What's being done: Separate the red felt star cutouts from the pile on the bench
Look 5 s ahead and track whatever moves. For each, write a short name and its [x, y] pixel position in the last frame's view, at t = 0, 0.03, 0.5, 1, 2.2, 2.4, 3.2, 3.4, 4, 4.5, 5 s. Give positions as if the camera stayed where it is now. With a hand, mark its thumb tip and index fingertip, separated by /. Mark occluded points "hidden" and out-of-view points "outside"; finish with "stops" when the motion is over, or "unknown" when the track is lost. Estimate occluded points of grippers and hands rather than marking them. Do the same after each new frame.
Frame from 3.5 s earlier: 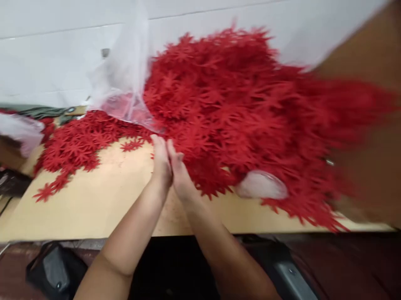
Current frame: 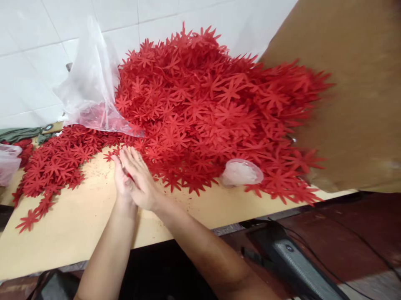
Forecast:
stack of red felt star cutouts: [129, 176] [131, 174] [129, 181] hidden [170, 171] [166, 171] [149, 166] [145, 162] [142, 162] [150, 166] [147, 163]
right hand: [120, 181]/[117, 150] [121, 176]/[118, 145] [119, 186]/[118, 155] [120, 175]/[119, 149] [225, 165]/[219, 168] [157, 209]/[153, 183] [153, 163]/[154, 160] [148, 161]/[150, 161] [244, 173]/[254, 162] [175, 171]/[178, 159] [151, 162]/[149, 161]

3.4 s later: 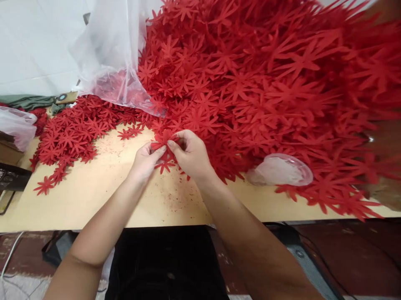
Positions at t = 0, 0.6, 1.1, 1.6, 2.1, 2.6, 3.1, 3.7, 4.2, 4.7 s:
stack of red felt star cutouts: [165, 142] [160, 143] [168, 149] [165, 145] [162, 147] [164, 147] [164, 147] [162, 149] [163, 148] [160, 149]
left hand: [172, 147]/[166, 147] [163, 144]/[157, 146] [173, 153]/[166, 155] [162, 157]/[158, 146] [165, 147]/[161, 147] [156, 144]/[153, 151] [156, 149]/[155, 155] [162, 151]/[157, 152] [164, 148]/[160, 148] [161, 146]/[156, 153]
right hand: [168, 142]/[170, 142] [280, 169]/[300, 158] [201, 157]/[205, 143] [170, 144]/[168, 142] [156, 151]/[162, 156] [167, 143]/[176, 158] [168, 147]/[170, 147] [160, 149]/[163, 151] [162, 149]/[161, 150] [155, 155]/[162, 164]

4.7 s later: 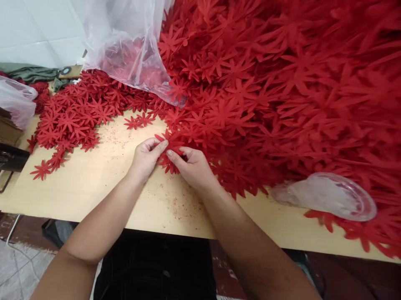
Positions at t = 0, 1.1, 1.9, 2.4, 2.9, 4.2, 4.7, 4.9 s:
stack of red felt star cutouts: [170, 145] [170, 144] [177, 143] [177, 141] [184, 141] [174, 145] stops
right hand: [164, 152]/[170, 162] [169, 150]/[168, 148] [174, 145]/[186, 158] [182, 144]/[190, 138] [184, 139]/[189, 150] [181, 143]/[183, 154] [173, 147]/[180, 160] [176, 146]/[180, 157]

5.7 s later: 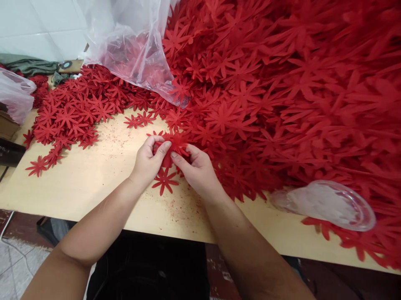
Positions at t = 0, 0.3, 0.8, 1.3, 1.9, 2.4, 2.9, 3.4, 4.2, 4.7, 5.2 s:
stack of red felt star cutouts: [175, 145] [176, 144] [178, 147] [176, 144] [180, 142] [179, 145] [174, 142] [178, 141] [183, 143] [172, 144] [182, 140]
left hand: [173, 141]/[165, 145] [177, 147]/[169, 144] [168, 152]/[170, 146] [167, 145]/[167, 136] [176, 150]/[174, 138] [176, 144]/[168, 152] [175, 148]/[171, 150] [182, 148]/[177, 147] [180, 151]/[174, 148] [171, 151]/[170, 148] [178, 151]/[173, 151]
right hand: [168, 152]/[170, 152] [177, 145]/[172, 151] [168, 154]/[174, 147] [193, 139]/[188, 139] [191, 139]/[182, 150] [168, 152]/[168, 147] [173, 149]/[175, 148] [180, 145]/[180, 147] [193, 138]/[182, 150] [170, 150]/[171, 148] [186, 141]/[185, 147]

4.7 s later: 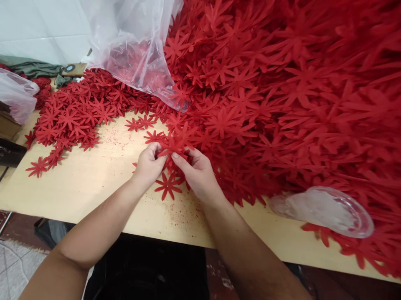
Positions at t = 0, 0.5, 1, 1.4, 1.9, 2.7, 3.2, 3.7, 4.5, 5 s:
stack of red felt star cutouts: [173, 148] [183, 144] [178, 143] [174, 148] [177, 144] [175, 148] [175, 151] [181, 151] [174, 149] [178, 147]
left hand: [172, 154]/[170, 151] [179, 155]/[173, 154] [181, 152]/[175, 153] [176, 151]/[172, 148] [173, 144]/[162, 152] [173, 151]/[168, 155] [175, 154]/[164, 161] [181, 154]/[180, 155] [177, 150]/[169, 153] [179, 147]/[176, 155]
right hand: [171, 153]/[172, 151] [187, 145]/[185, 151] [177, 150]/[175, 150] [172, 154]/[174, 149] [187, 146]/[187, 153] [175, 154]/[178, 147] [168, 157]/[172, 155] [188, 145]/[193, 153] [170, 157]/[177, 149] [185, 149]/[190, 151]

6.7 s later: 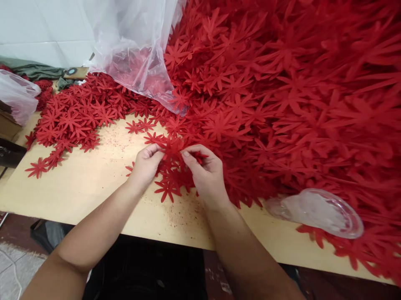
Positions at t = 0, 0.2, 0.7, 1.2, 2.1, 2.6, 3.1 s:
left hand: [167, 151]/[168, 152] [164, 150]/[164, 150] [181, 157]/[176, 152] [175, 153]/[172, 153] [168, 147]/[164, 147] [168, 145]/[163, 149] [163, 138]/[155, 152]
right hand: [183, 153]/[185, 156] [186, 150]/[188, 153] [178, 155]/[181, 156] [179, 154]/[183, 154] [203, 142]/[198, 159] [205, 137]/[202, 155] [213, 134]/[204, 151]

